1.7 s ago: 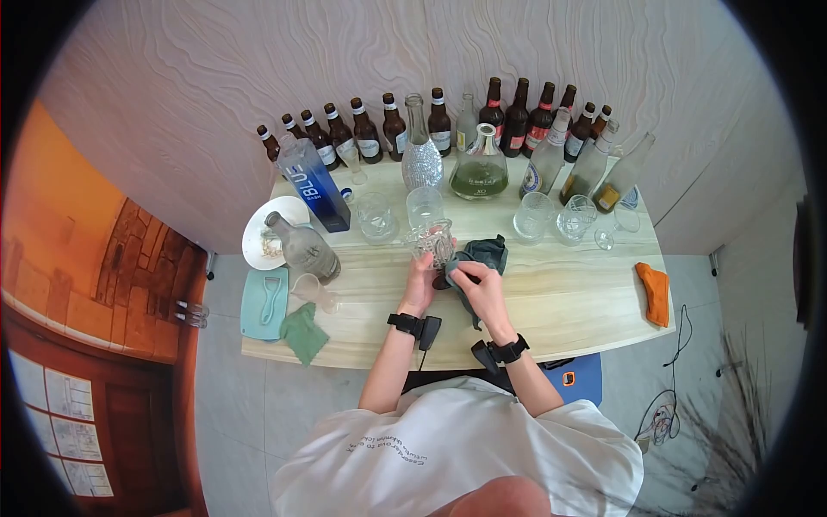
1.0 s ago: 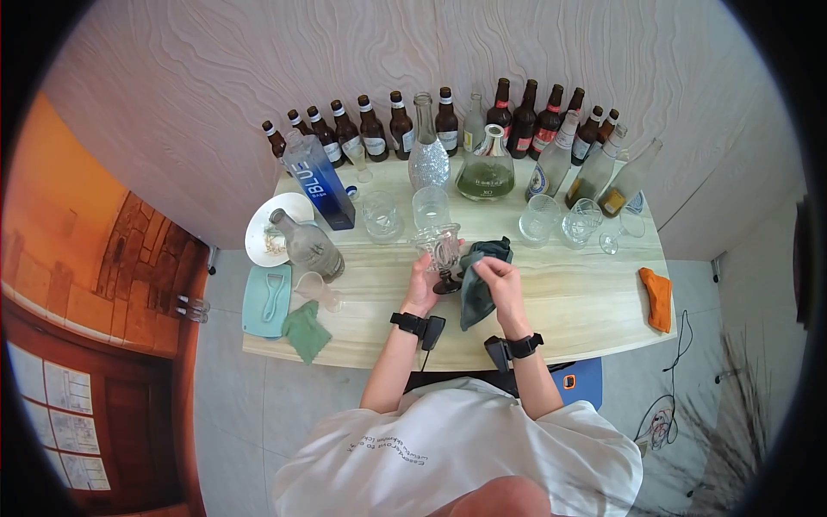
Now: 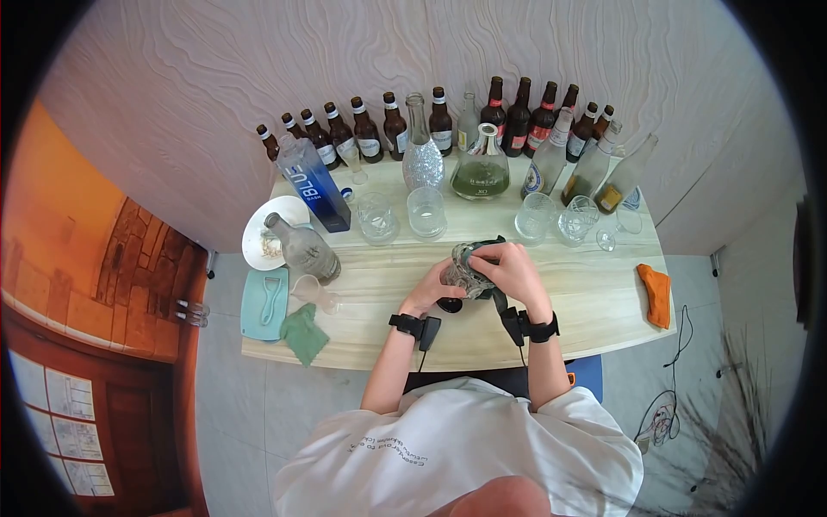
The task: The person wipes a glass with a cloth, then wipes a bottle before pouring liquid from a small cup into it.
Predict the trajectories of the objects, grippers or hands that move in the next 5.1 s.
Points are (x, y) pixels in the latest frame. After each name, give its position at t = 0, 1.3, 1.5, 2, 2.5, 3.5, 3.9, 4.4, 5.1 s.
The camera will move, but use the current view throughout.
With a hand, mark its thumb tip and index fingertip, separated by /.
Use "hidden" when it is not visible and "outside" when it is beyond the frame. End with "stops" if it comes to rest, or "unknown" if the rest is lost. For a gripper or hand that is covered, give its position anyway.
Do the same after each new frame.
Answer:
clear goblet with black foot: (463, 273) (462, 279) (458, 271) (463, 278) (452, 264) (459, 274) (452, 267) (459, 270) (445, 255)
dark gray-green cloth: (483, 274) (481, 275) (484, 285) (481, 273) (480, 275) (478, 275) (478, 282) (479, 285) (532, 254)
left hand: (466, 295)/(472, 261) (456, 279)/(472, 258) (450, 275)/(467, 257) (458, 281)/(468, 253) (444, 272)/(458, 251) (459, 292)/(463, 251) (454, 282)/(456, 246) (460, 289)/(462, 250) (437, 267)/(443, 238)
right hand: (472, 262)/(472, 257) (471, 254)/(474, 253) (467, 259)/(469, 260) (476, 252)/(477, 253) (482, 257)/(480, 256) (477, 252)/(479, 255) (477, 261)/(477, 262) (471, 257)/(473, 256) (587, 237)/(582, 233)

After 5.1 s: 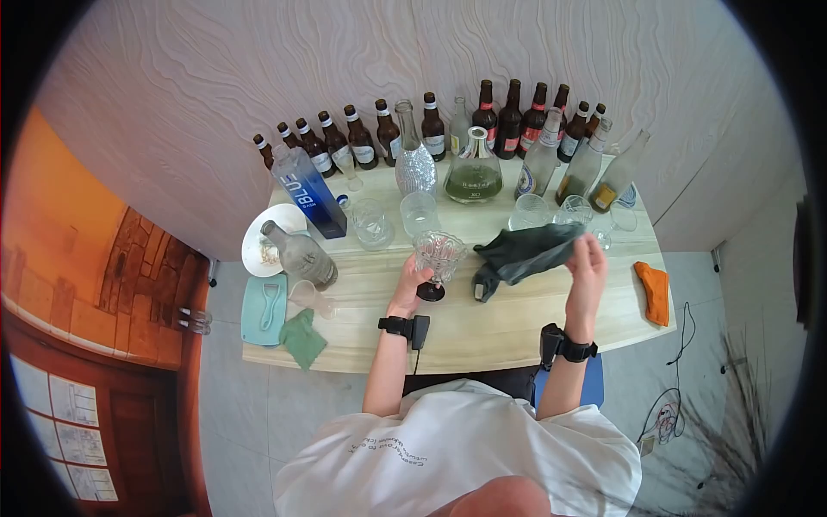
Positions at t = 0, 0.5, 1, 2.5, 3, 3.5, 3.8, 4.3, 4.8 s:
clear goblet with black foot: (438, 258) (465, 226) (474, 208) stops
dark gray-green cloth: (523, 255) (581, 282) (573, 286) (572, 286) (572, 288) (572, 289) (572, 287) (547, 279) (473, 270)
frosted textured glass tumbler: (529, 215) (529, 215) (529, 215) (529, 215) (529, 214) (553, 218) (533, 242) (421, 255) (432, 257)
left hand: (430, 271)/(437, 242) (474, 236)/(464, 205) (491, 222)/(462, 194) (535, 257)/(501, 225) (542, 232)/(509, 198) (564, 239)/(543, 197) (544, 267)/(532, 214) (422, 260)/(413, 238) (418, 252)/(438, 236)
right hand: (578, 236)/(573, 232) (629, 272)/(621, 263) (612, 279)/(602, 267) (611, 280)/(601, 267) (610, 281)/(600, 267) (610, 280)/(599, 267) (609, 278)/(597, 265) (582, 257)/(569, 249) (478, 242)/(475, 239)

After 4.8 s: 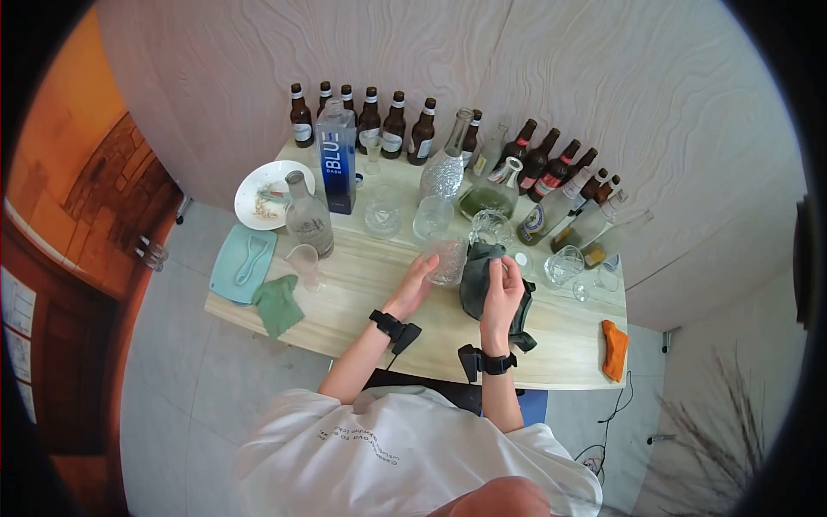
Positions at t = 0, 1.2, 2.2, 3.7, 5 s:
dark gray-green cloth: (481, 284) (505, 298) stops
left hand: (433, 252)/(450, 244) (422, 255)/(446, 251) (430, 256)/(449, 252) (433, 262)/(450, 248) (438, 268)/(447, 249)
right hand: (494, 261)/(490, 257) (452, 279)/(459, 259) (464, 275)/(470, 255) (472, 273)/(477, 254) (467, 293)/(468, 276)

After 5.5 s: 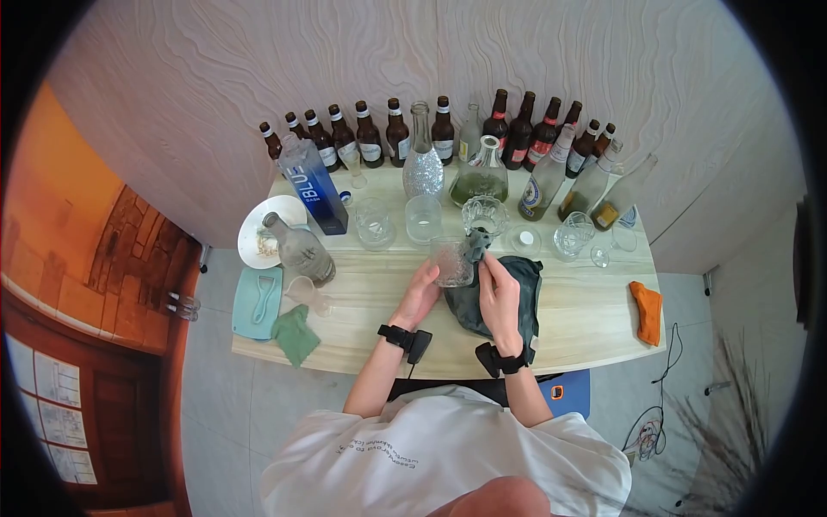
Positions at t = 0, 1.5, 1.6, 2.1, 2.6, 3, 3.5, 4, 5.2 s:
dark gray-green cloth: (517, 287) (516, 294) (516, 293) (516, 293) (516, 294) (512, 291) (514, 291) (517, 294) (481, 298)
right hand: (482, 267)/(482, 250) (476, 283)/(470, 261) (478, 281)/(473, 258) (474, 283)/(468, 263) (474, 268)/(468, 247) (468, 280)/(463, 262) (468, 278)/(464, 258) (476, 279)/(472, 260) (492, 258)/(487, 242)

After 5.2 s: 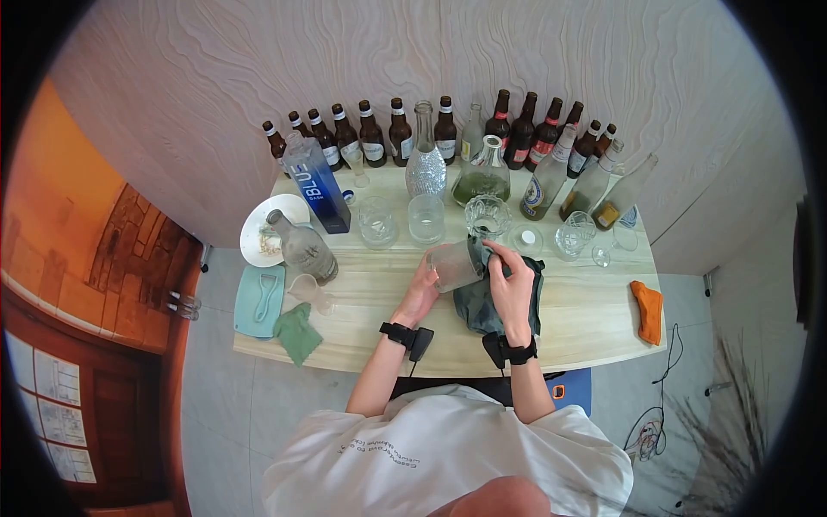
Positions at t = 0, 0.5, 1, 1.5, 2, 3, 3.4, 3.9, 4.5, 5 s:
dark gray-green cloth: (483, 296) (479, 300) (484, 302) (481, 303) (479, 302) (586, 296) (575, 303) stops
frosted textured glass tumbler: (454, 265) (446, 258) (455, 263) (449, 267) (446, 265) (540, 250) (544, 222) (540, 225) (533, 229) (533, 229)
left hand: (434, 272)/(445, 244) (429, 262)/(434, 239) (439, 272)/(441, 240) (429, 265)/(443, 239) (422, 262)/(439, 242) (546, 272)/(530, 227) (553, 240)/(530, 208) (548, 243)/(525, 211) (536, 257)/(508, 212) (559, 310)/(535, 269)
right hand: (495, 256)/(490, 240) (481, 268)/(473, 257) (488, 266)/(479, 256) (475, 268)/(465, 260) (475, 268)/(464, 256) (649, 286)/(652, 270) (614, 295)/(616, 281) (605, 292)/(605, 278) stops

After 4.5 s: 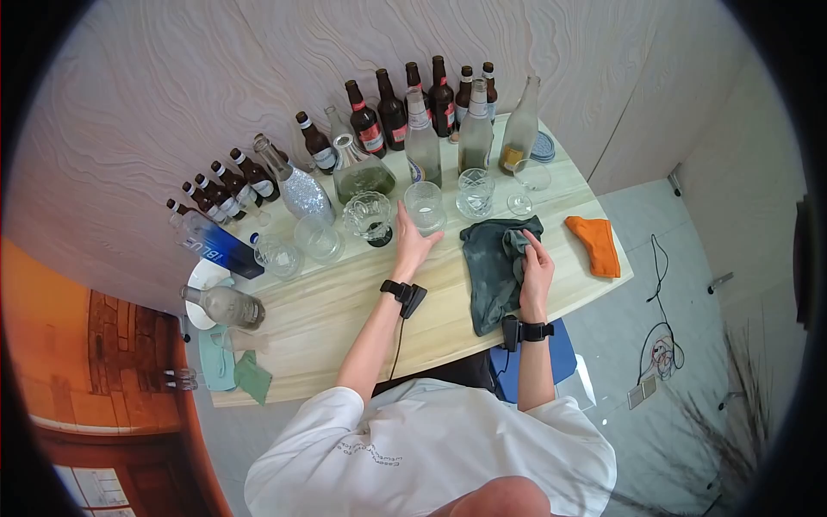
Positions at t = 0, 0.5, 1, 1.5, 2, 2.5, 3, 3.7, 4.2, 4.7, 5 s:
dark gray-green cloth: (496, 268) (496, 266) (498, 267) (500, 266) (492, 267) (394, 282) (396, 282) (387, 288) stops
diamond-cut glass tumbler: (476, 194) (476, 194) (476, 194) (481, 189) (427, 264) (351, 270) (328, 266) stops
left hand: (442, 233)/(397, 198) (469, 284)/(440, 247) (498, 214)/(446, 181) (499, 204)/(469, 178) (433, 274)/(424, 240) (343, 273)/(351, 246) (319, 268)/(325, 248) (322, 269)/(331, 249) stops
right hand: (527, 246)/(523, 231) (528, 245)/(526, 229) (528, 246)/(525, 230) (528, 244)/(524, 230) (520, 247)/(517, 233) (385, 258)/(379, 249) (354, 280)/(353, 271) (288, 477)/(284, 507) (308, 489)/(307, 509) (337, 456)/(319, 462) (363, 292)/(363, 269)

